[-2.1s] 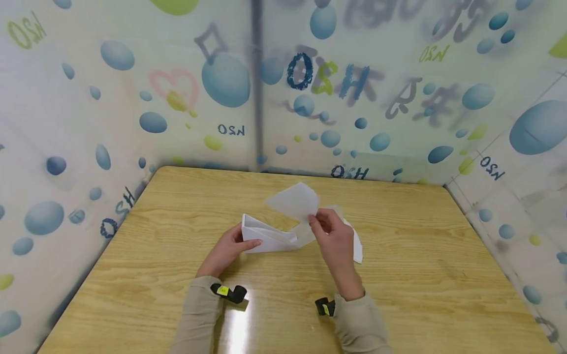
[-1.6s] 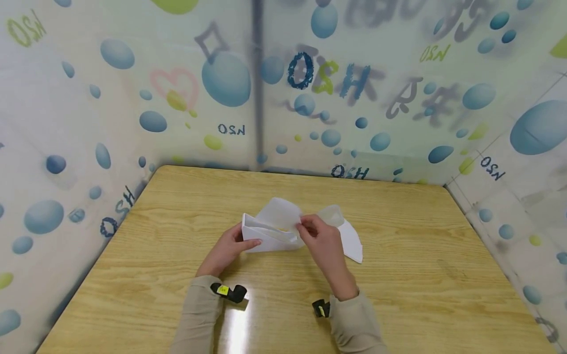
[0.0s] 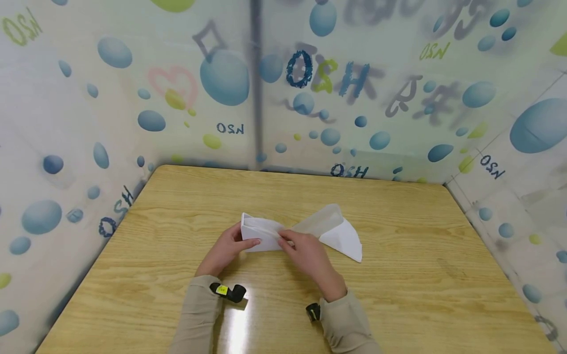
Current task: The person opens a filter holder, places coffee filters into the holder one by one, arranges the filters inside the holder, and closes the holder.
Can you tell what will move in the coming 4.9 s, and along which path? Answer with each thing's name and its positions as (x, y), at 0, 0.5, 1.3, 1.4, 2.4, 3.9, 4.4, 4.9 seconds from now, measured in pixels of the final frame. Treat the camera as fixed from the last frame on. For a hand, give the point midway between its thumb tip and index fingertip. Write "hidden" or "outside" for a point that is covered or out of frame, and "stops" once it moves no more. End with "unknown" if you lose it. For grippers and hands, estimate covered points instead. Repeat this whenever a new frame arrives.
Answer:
right hand: (273, 237) (273, 237) (296, 221) (304, 217) (336, 211) (341, 234) (342, 237) (346, 234)

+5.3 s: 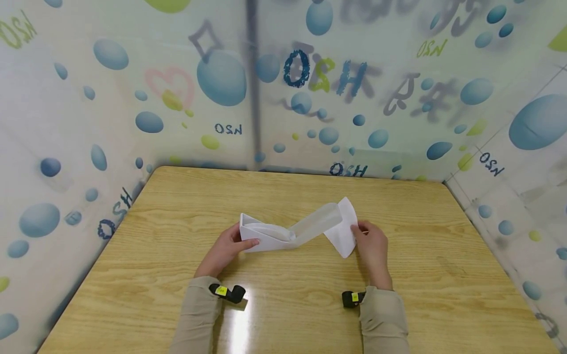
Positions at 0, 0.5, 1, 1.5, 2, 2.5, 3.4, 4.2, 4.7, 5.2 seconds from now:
white paper coffee filter: (343, 228) (343, 207) (348, 192) (336, 191) (288, 210) (277, 224) (265, 229) (268, 232) hidden hidden
right hand: (349, 225) (351, 214) (354, 205) (343, 204) (307, 215) (293, 221) (272, 228) (277, 225) (322, 203) (332, 201)

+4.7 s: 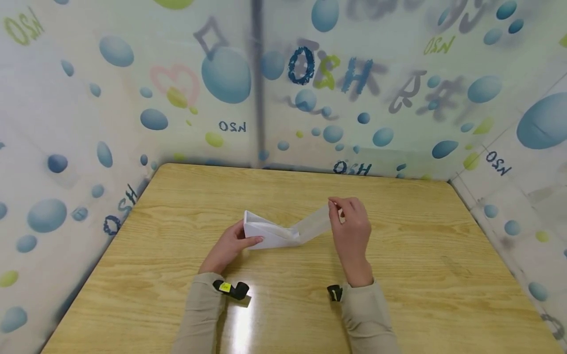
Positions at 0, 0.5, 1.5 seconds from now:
right hand: (326, 202) (336, 200) (306, 198)

